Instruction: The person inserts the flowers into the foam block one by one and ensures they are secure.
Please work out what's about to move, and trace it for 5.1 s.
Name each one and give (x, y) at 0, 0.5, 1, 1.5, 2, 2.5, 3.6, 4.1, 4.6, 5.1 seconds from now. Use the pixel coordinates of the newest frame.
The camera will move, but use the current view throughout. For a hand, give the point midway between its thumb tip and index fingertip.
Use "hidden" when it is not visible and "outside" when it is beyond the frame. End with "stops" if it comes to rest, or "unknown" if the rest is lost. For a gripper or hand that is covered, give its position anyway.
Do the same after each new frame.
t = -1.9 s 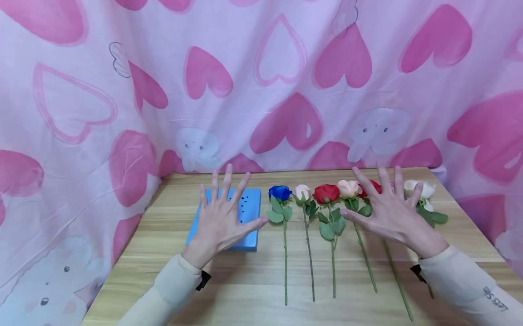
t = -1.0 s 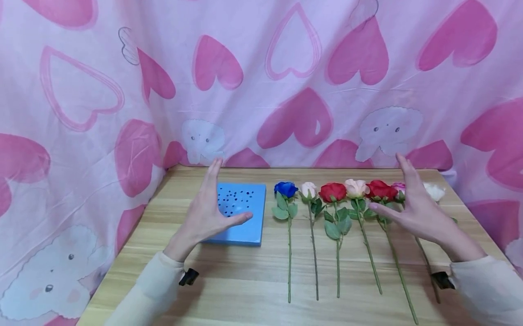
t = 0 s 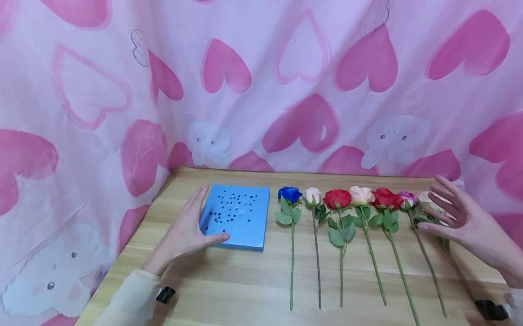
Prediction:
white rose: (442, 237) (442, 237) (442, 237) (442, 237) (442, 237) (442, 237) (434, 233) (443, 237) (442, 234) (441, 224)
left hand: (219, 210) (214, 217) stops
right hand: (437, 201) (458, 214) (469, 226) (467, 233) (470, 239) (453, 251) (448, 251) (456, 251) (456, 250) (455, 240)

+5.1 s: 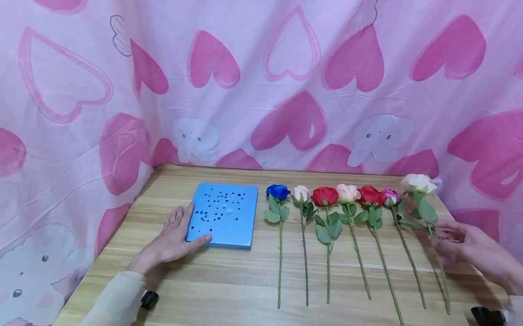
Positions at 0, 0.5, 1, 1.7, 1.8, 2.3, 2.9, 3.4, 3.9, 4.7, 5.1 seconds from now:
white rose: (429, 223) (433, 208) (429, 196) (421, 180) (419, 177) (406, 158) (362, 141) (332, 135) (314, 133) (279, 127) (262, 126)
right hand: (435, 235) (436, 223) (430, 212) (417, 196) (414, 194) (397, 178) (357, 159) (328, 151) (309, 149) (275, 144) (258, 144)

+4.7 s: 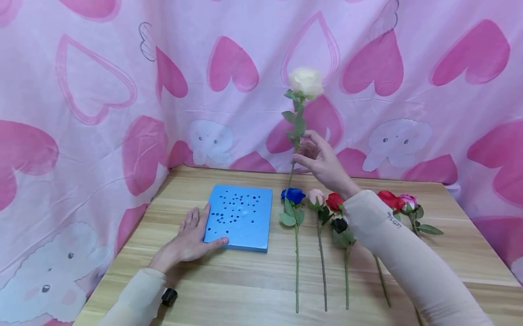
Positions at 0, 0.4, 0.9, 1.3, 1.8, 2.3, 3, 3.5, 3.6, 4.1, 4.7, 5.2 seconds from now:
white rose: (298, 130) (281, 129) (258, 132) (244, 132) (229, 136) (223, 141) (219, 143) stops
right hand: (293, 147) (277, 147) (255, 147) (242, 148) (228, 151) (222, 155) (219, 157) (218, 161) (218, 161) (220, 159) (225, 153) (241, 150)

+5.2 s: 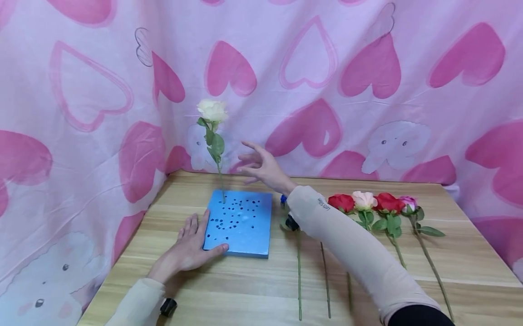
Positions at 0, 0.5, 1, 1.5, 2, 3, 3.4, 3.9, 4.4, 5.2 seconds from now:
right hand: (240, 154) (252, 151) (272, 147) (301, 141) (336, 143) (400, 150) (426, 152) (450, 156) (447, 177) (446, 212)

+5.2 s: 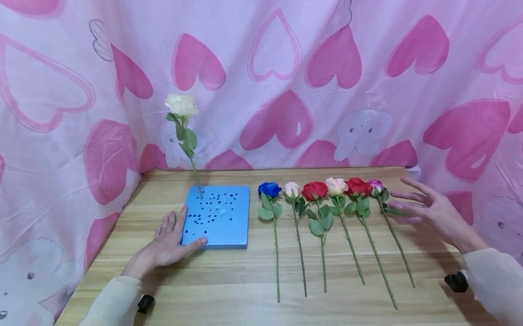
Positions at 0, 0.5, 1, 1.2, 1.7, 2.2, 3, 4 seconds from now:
magenta pink rose: (387, 221) (387, 221) (387, 221) (387, 221) (387, 221) (390, 215) (394, 202) (381, 171)
right hand: (405, 192) (399, 213) (395, 221) (392, 223) (389, 224) (394, 220) (398, 208) (380, 180)

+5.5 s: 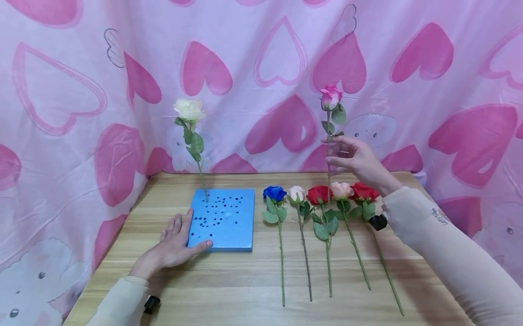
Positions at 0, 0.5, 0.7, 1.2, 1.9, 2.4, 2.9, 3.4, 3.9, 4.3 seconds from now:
magenta pink rose: (328, 139) (315, 135) (311, 133) (294, 133) (277, 136) (264, 136) (243, 137) (233, 140) (223, 143) (220, 143)
right hand: (326, 151) (313, 147) (307, 145) (291, 142) (273, 145) (261, 145) (239, 148) (230, 149) (221, 153) (217, 152)

